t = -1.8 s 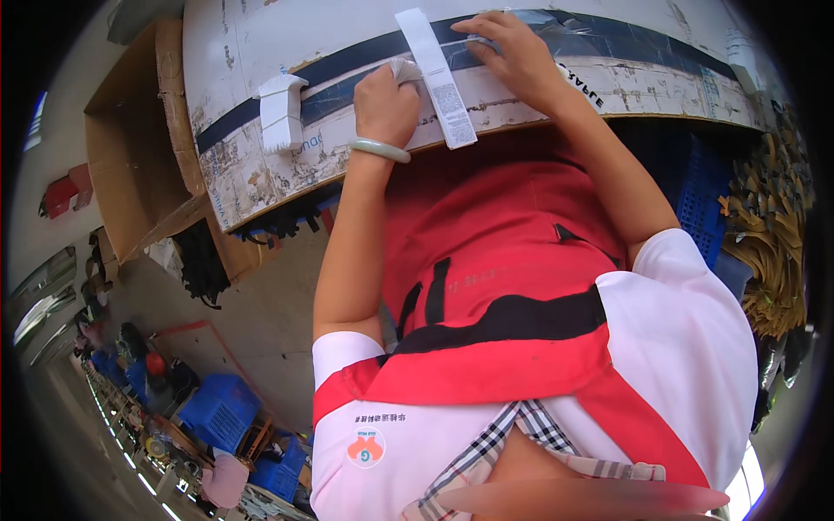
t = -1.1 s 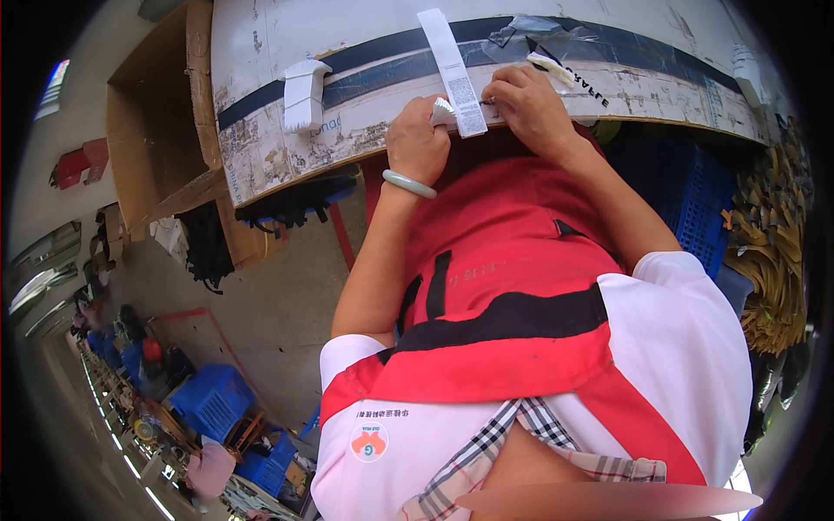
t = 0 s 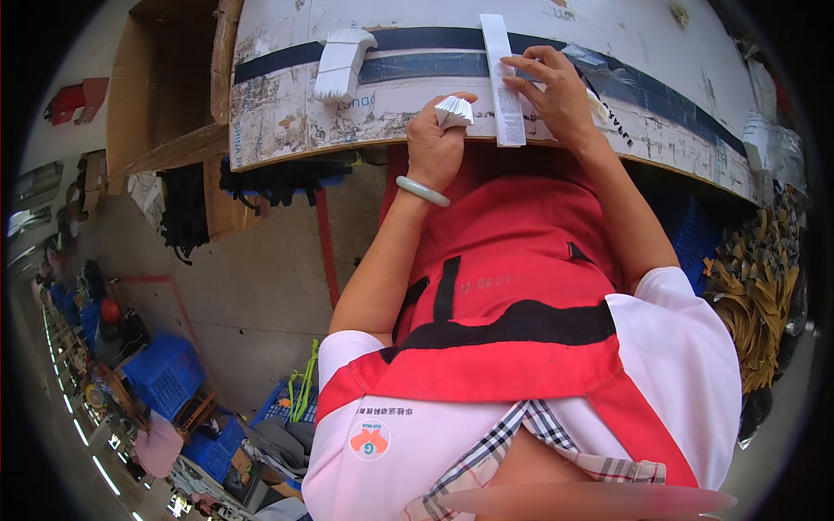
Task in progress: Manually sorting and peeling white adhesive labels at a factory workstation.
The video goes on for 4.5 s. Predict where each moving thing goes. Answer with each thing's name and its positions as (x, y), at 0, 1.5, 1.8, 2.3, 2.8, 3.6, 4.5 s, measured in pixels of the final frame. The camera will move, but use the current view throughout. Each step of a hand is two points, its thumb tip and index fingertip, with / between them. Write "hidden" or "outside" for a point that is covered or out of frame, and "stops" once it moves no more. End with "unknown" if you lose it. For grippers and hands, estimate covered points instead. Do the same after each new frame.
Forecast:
bundle of folded white labels: (453, 112) (466, 143) (458, 126) (460, 132) (460, 137) (452, 123) (470, 159)
white printed label strip: (503, 81) (477, 183) hidden hidden hidden hidden hidden
white printed label strip: hidden (502, 77) (507, 89) (499, 127) (516, 185) hidden hidden
white printed label strip: hidden hidden hidden (514, 86) (514, 86) (493, 112) (483, 198)
left hand: (456, 119)/(473, 98) (484, 134)/(500, 147) (483, 126)/(486, 119) (490, 133)/(487, 121) (484, 134)/(491, 143) (473, 121)/(478, 111) (480, 147)/(501, 164)
right hand: (511, 75)/(511, 63) (500, 106)/(493, 97) (508, 81)/(503, 68) (510, 126)/(504, 119) (516, 154)/(510, 159) (503, 106)/(497, 94) (492, 149)/(488, 152)

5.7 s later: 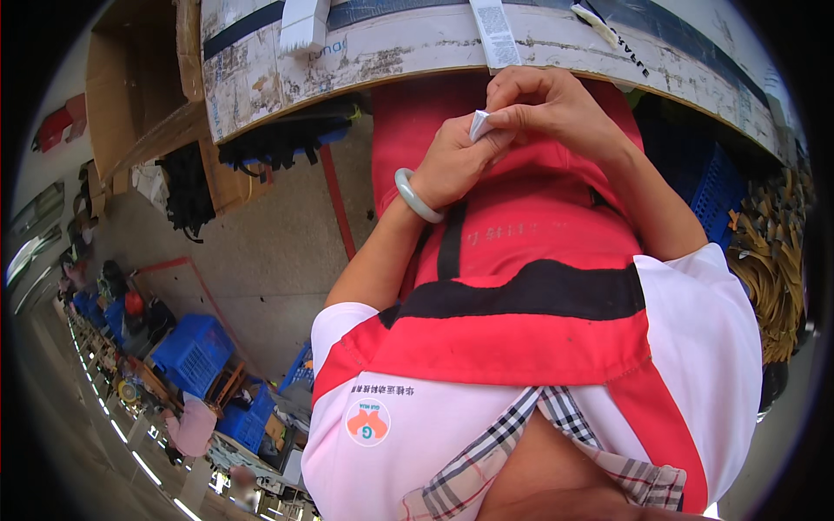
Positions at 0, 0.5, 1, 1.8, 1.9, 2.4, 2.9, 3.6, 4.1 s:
bundle of folded white labels: (480, 125) (467, 94) (438, 45) (433, 59) (433, 61) (436, 67) (454, 100) (439, 60) (436, 68)
white printed label strip: (495, 29) (495, 5) (496, 22) (480, 55) (478, 56) (480, 76) (475, 102) hidden hidden
white printed label strip: hidden hidden hidden hidden hidden hidden (487, 2) (471, 42) (478, 67)
left hand: (507, 133)/(515, 141) (496, 97)/(504, 107) (462, 43)/(453, 22) (462, 57)/(465, 41) (456, 60)/(462, 46) (466, 65)/(462, 52) (471, 64)/(492, 79) (460, 53)/(460, 36) (459, 68)/(462, 54)
right hand: (497, 128)/(496, 121) (491, 2)/outside (493, 22)/(486, 10) (493, 45)/(489, 40) (491, 49)/(486, 46) (488, 59)/(484, 52) (477, 70)/(472, 71) (493, 41)/(485, 31) (490, 53)/(482, 50)

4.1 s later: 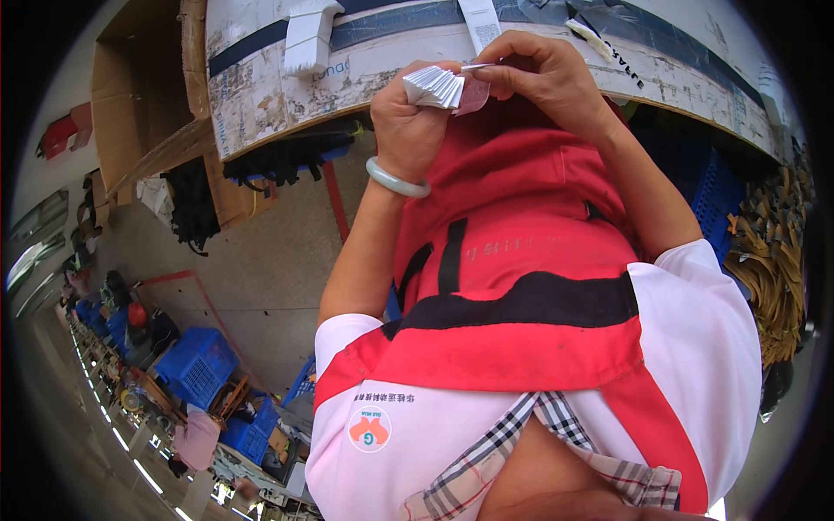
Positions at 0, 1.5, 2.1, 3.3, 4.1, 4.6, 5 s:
bundle of folded white labels: (434, 89) (428, 74) (459, 23) (447, 74) (443, 84) (458, 113) (445, 80)
white printed label strip: hidden (483, 29) (484, 35) (493, 34) (481, 95) (478, 124) hidden
white printed label strip: hidden hidden hidden hidden (489, 21) (489, 21) (494, 40)
left hand: (456, 88)/(459, 74) (461, 67)/(468, 69) (457, 30)/(462, 26) (452, 85)/(469, 67) (459, 92)/(469, 73) (468, 78)/(491, 93) (476, 81)/(477, 79)
right hand: (486, 73)/(478, 69) (485, 7)/outside outside (498, 30)/(491, 18) (493, 72)/(490, 67) (481, 90)/(478, 87) (498, 29)/(491, 18)

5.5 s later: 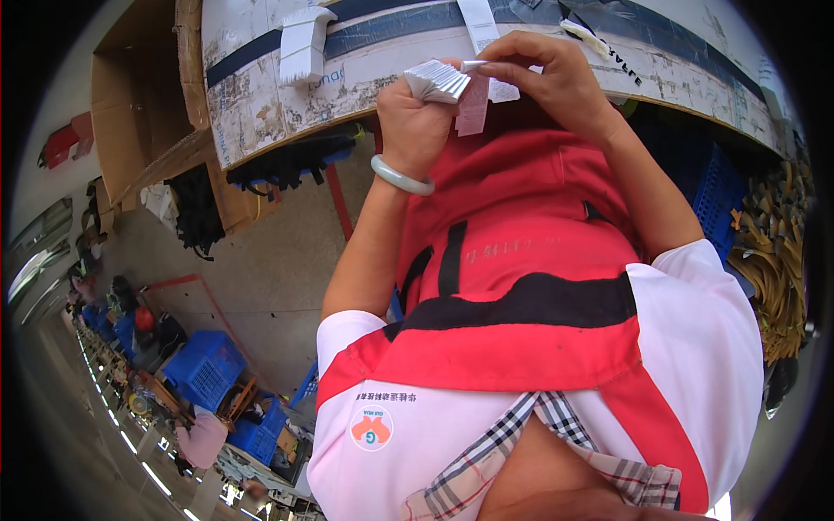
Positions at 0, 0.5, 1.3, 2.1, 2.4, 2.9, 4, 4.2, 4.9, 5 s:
bundle of folded white labels: (437, 82) (432, 88) (438, 90) (449, 108) (453, 114) (457, 120) (467, 151) (468, 152) (467, 143) (471, 143)
white printed label strip: (473, 96) (472, 95) (480, 114) (466, 159) (470, 165) (462, 171) hidden hidden hidden hidden
left hand: (459, 84)/(463, 70) (466, 83)/(459, 70) (465, 88)/(465, 81) (485, 116)/(486, 117) (485, 120)/(485, 128) (478, 123)/(487, 130) (470, 121)/(498, 144) (470, 125)/(498, 145) (492, 142)/(497, 155) (493, 145)/(506, 158)
right hand: (491, 69)/(481, 58) (488, 75)/(482, 73) (489, 83)/(484, 79) (481, 100)/(478, 95) (481, 105)/(480, 98) (478, 126)/(467, 97) (490, 129)/(492, 124) (487, 130)/(488, 124) (487, 134)/(489, 125) (491, 135)/(485, 117)

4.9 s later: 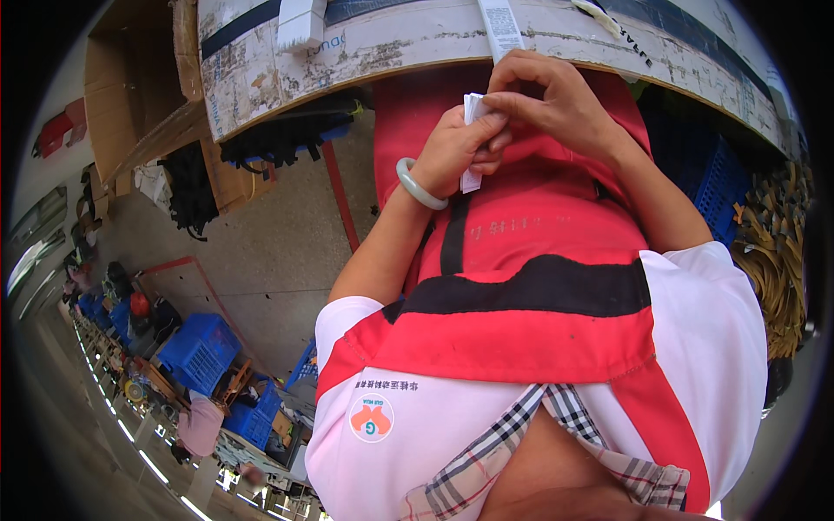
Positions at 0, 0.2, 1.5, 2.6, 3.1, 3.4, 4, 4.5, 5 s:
bundle of folded white labels: (474, 111) (478, 111) (482, 115) (490, 117) (477, 110) (461, 100) (441, 44) (443, 62) (448, 63)
white printed label strip: (502, 26) (502, 26) (502, 26) (502, 26) (502, 26) (502, 26) (485, 26) (484, 60) (465, 101)
left hand: (501, 111)/(506, 124) (502, 113)/(515, 128) (512, 121)/(508, 132) (511, 117)/(526, 136) (499, 109)/(512, 124) (487, 99)/(497, 110) (460, 43)/(466, 29) (471, 63)/(471, 46) (473, 58)/(491, 70)
right hand: (496, 101)/(498, 93) (501, 101)/(494, 84) (508, 108)/(511, 101) (517, 71)/(508, 71) (596, 15)/(598, 7) (559, 1)/outside (498, 26)/(491, 19) (494, 44)/(494, 42) (484, 35)/(475, 26)

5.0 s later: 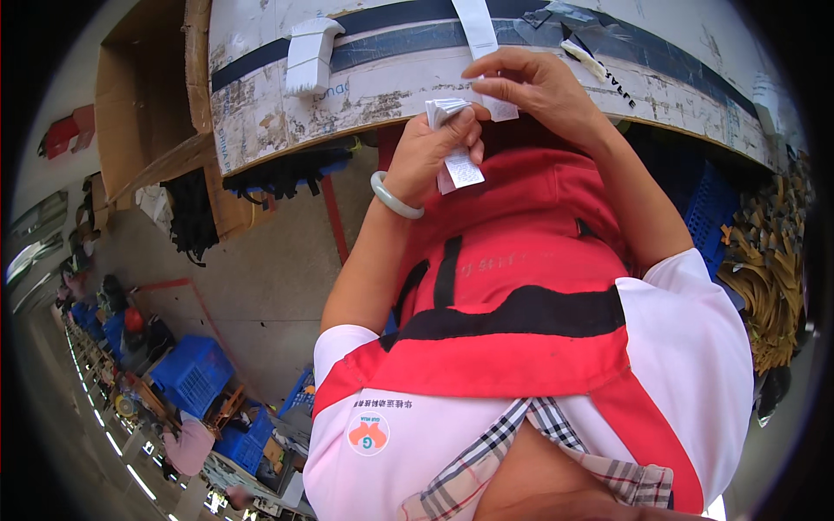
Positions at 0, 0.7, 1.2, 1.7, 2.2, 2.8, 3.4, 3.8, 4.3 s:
bundle of folded white labels: (446, 115) (438, 103) (443, 104) (446, 107) (435, 101) (441, 104) (449, 114) (467, 127) (461, 121)
white printed label strip: (480, 36) (476, 112) (483, 144) hidden hidden hidden hidden hidden hidden
white printed label strip: hidden (487, 45) (487, 45) (490, 56) (471, 107) (490, 142) hidden hidden hidden
left hand: (469, 111)/(486, 121) (459, 102)/(465, 89) (467, 107)/(472, 105) (470, 106)/(485, 111) (454, 104)/(460, 86) (463, 107)/(471, 108) (478, 109)/(487, 114) (487, 135)/(495, 137) (489, 125)/(500, 137)
right hand: (480, 87)/(472, 78) (496, 95)/(487, 79) (492, 101)/(491, 99) (489, 41)/(480, 24) (492, 92)/(481, 76) (492, 100)/(490, 102) (474, 140)/(457, 91) (484, 138)/(468, 114) (495, 41)/(489, 30)

